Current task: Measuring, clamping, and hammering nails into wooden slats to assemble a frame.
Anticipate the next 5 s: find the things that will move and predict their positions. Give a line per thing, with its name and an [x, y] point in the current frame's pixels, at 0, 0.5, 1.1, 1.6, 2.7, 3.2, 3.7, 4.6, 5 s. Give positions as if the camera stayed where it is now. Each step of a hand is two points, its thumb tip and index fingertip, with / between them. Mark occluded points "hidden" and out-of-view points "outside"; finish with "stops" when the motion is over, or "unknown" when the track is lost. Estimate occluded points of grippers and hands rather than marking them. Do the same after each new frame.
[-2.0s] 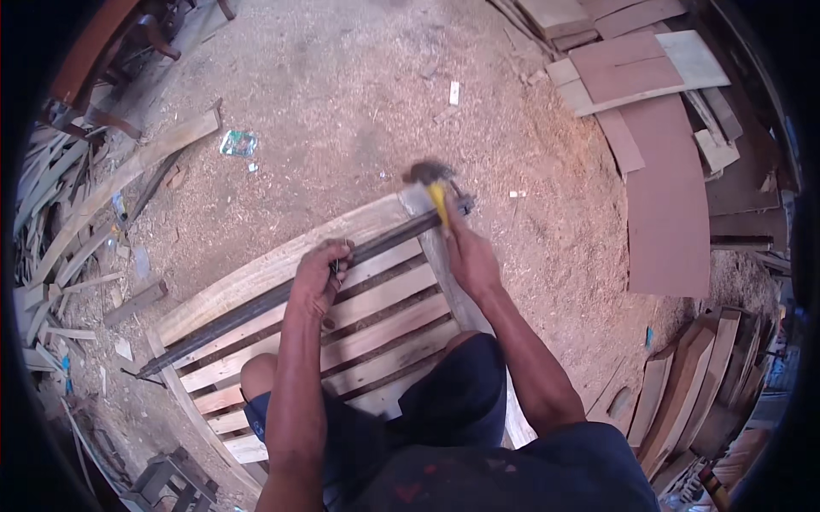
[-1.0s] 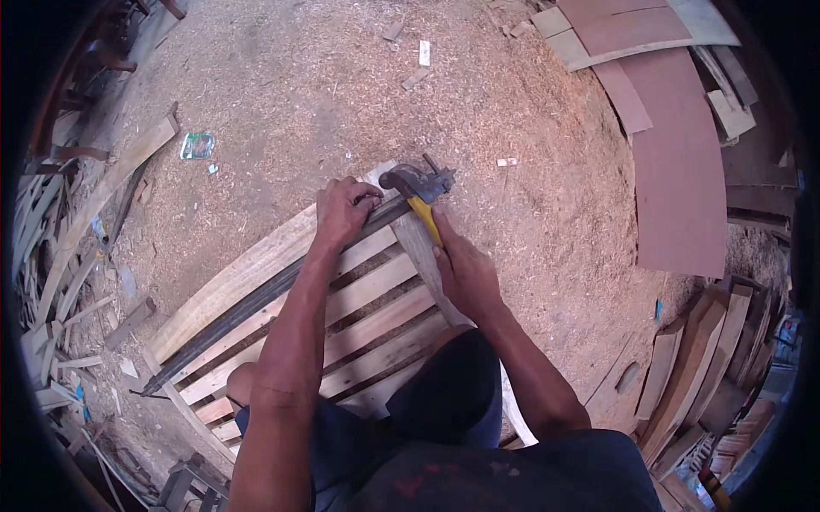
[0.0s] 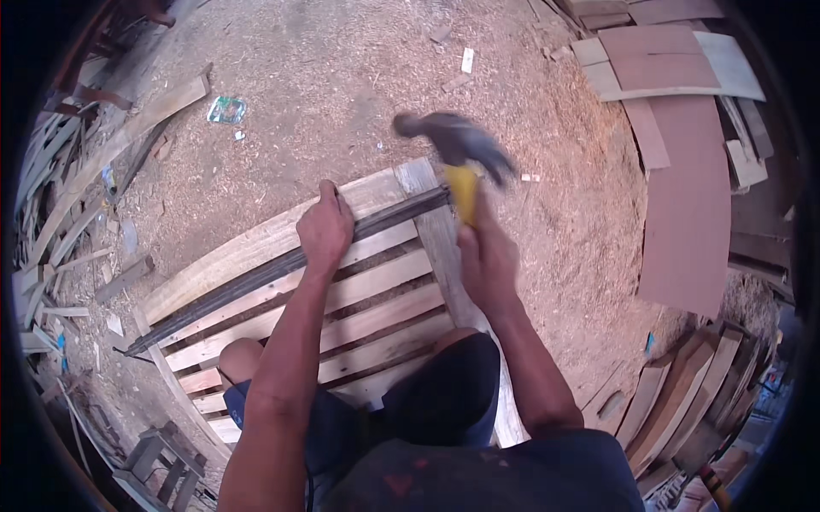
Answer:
claw hammer with yellow and black handle: [463, 186] [495, 234] [440, 205] [427, 268] hidden [240, 342] stops
long dark metal bar clamp: [290, 262] [290, 262] [290, 262] [290, 262] [244, 286] [259, 284] [267, 282] [257, 288] [262, 289]
left hand: [344, 204]/[333, 201] [343, 196]/[332, 195] [303, 196]/[308, 193] [208, 375]/[213, 362] [114, 380]/[121, 381] [111, 350]/[116, 358] [137, 360]/[145, 361] [105, 352]/[114, 348] [101, 350]/[115, 359]
right hand: [462, 244]/[474, 203] [475, 249]/[498, 212] [454, 247]/[452, 215] [415, 357]/[408, 320] [171, 394]/[153, 377] [166, 351]/[149, 328] [169, 348]/[150, 324] [141, 350]/[125, 326] [141, 361]/[126, 339]

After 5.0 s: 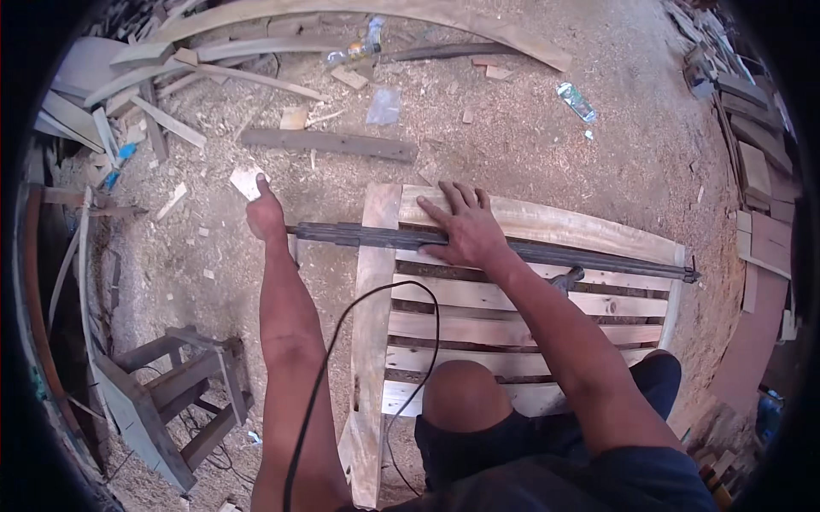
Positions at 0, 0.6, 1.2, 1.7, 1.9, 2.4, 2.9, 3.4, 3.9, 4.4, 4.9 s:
long dark metal bar clamp: [500, 247] [498, 230] [518, 246] [500, 239] [503, 239] [512, 244] [508, 237] [461, 228] [505, 230] [493, 240] [506, 237]
left hand: [259, 178]/[265, 207] [246, 161]/[257, 187] [264, 213]/[246, 215] [246, 206]/[237, 212] [264, 204]/[252, 204] [256, 221]/[244, 218] [260, 192]/[238, 203] [292, 109]/[279, 126] [285, 143]/[274, 164] [274, 262]/[281, 269] [280, 281]/[286, 300]
right hand: [429, 243]/[424, 195] [443, 236]/[437, 194] [441, 242]/[434, 200] [432, 243]/[424, 207] [445, 242]/[437, 206] [440, 242]/[437, 190] [440, 238]/[436, 186] [423, 230]/[419, 179] [440, 227]/[438, 174] [424, 239]/[422, 186] [434, 234]/[432, 180]

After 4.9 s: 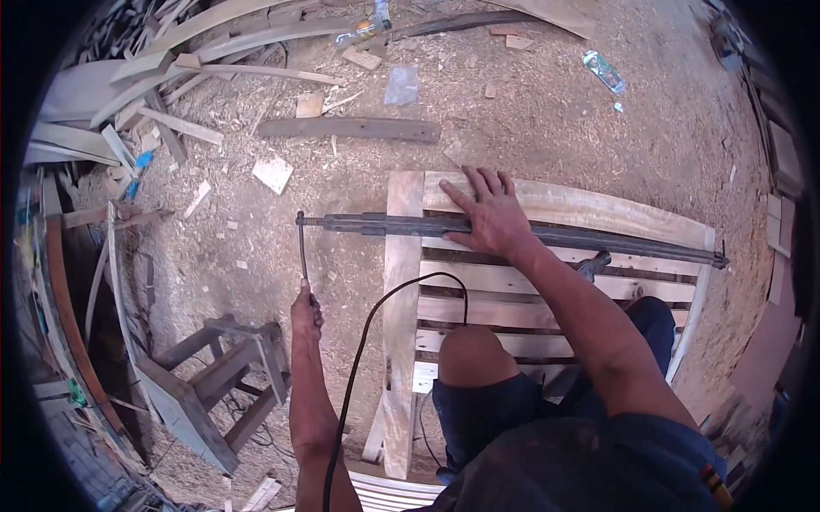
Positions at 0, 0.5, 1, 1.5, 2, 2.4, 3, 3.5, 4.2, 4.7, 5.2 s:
long dark metal bar clamp: [525, 233] [538, 229] [520, 224] [510, 228] [540, 240] [535, 217] [593, 233] [633, 252] [694, 270] [691, 277] [674, 293]
left hand: [304, 280]/[311, 299] [276, 163]/[259, 186] [312, 127]/[321, 153] [307, 202]/[304, 210] [309, 174]/[314, 173] [314, 146]/[317, 151] [301, 220]/[304, 221] [297, 149]/[314, 153] [668, 449]/[657, 440] [580, 458]/[556, 426] outside
right hand: [450, 235]/[446, 181] [458, 232]/[455, 178] [457, 223]/[451, 173] [444, 225]/[437, 175] [466, 224]/[462, 174] [462, 218]/[460, 166] [468, 228]/[468, 172] [563, 252]/[585, 214] [673, 276]/[676, 269] [673, 286]/[674, 280] [711, 295]/[716, 283]

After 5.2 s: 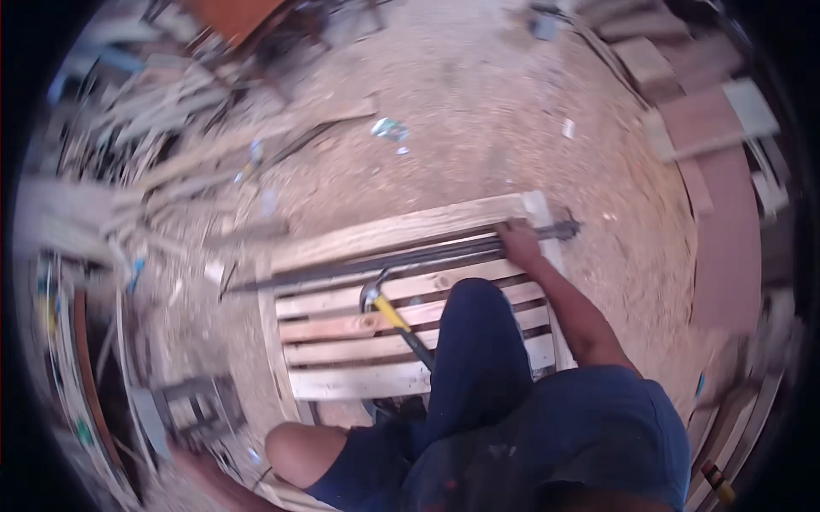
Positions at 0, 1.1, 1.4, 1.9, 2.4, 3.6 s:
long dark metal bar clamp: [404, 259] [357, 277] [371, 311] [440, 373] [453, 359] [655, 218]
right hand: [498, 243]/[493, 230] [496, 269]/[489, 249] [491, 340]/[486, 310] [496, 413]/[505, 399] [560, 411]/[570, 395] [670, 298]/[673, 306]

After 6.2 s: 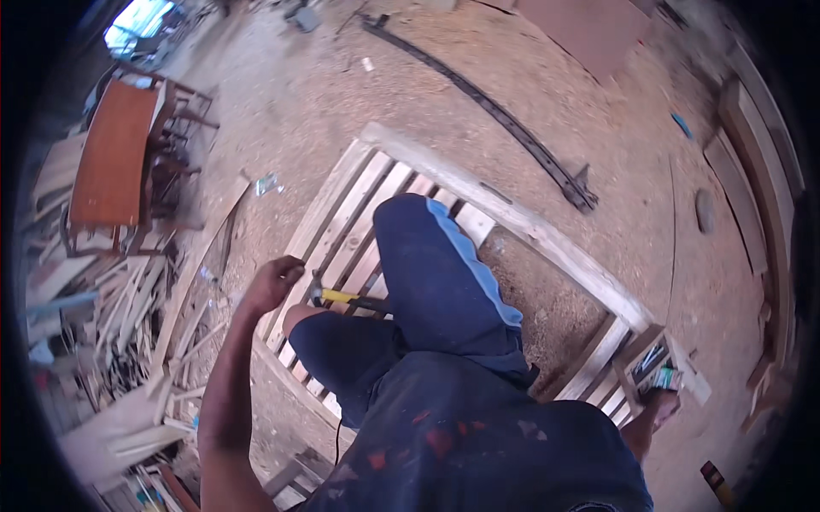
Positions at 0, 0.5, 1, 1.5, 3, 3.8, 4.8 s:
claw hammer with yellow and black handle: [340, 297] [340, 297] [340, 297] [335, 320] [268, 339] [262, 348] [389, 151]
left hand: [300, 272]/[302, 267] [314, 345]/[313, 320] [267, 373]/[264, 365] [257, 379]/[256, 376] [264, 373]/[262, 371] [263, 364]/[261, 362] [272, 251]/[271, 248]
right hand: [652, 407]/[661, 408] [675, 333]/[683, 334] [274, 363]/[276, 353] [320, 346]/[320, 333] [260, 357]/[248, 348] [252, 356]/[239, 350] [380, 166]/[374, 147]

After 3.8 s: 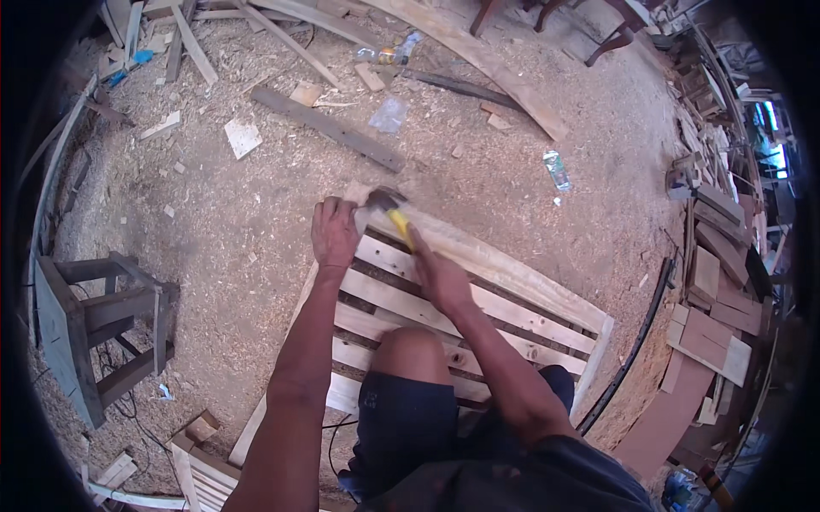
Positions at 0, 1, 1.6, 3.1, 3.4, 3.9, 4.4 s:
claw hammer with yellow and black handle: [401, 225] [606, 359] [605, 352] [610, 336] [627, 353] [673, 405] [632, 385]
left hand: [349, 215]/[351, 208] [575, 267]/[576, 258] [627, 315]/[627, 312] stops
right hand: [426, 260]/[439, 226] [620, 381]/[630, 370] [619, 373]/[630, 362] [628, 355]/[635, 345] [647, 368]/[654, 360] [685, 376]/[680, 370] [650, 367]/[656, 359]

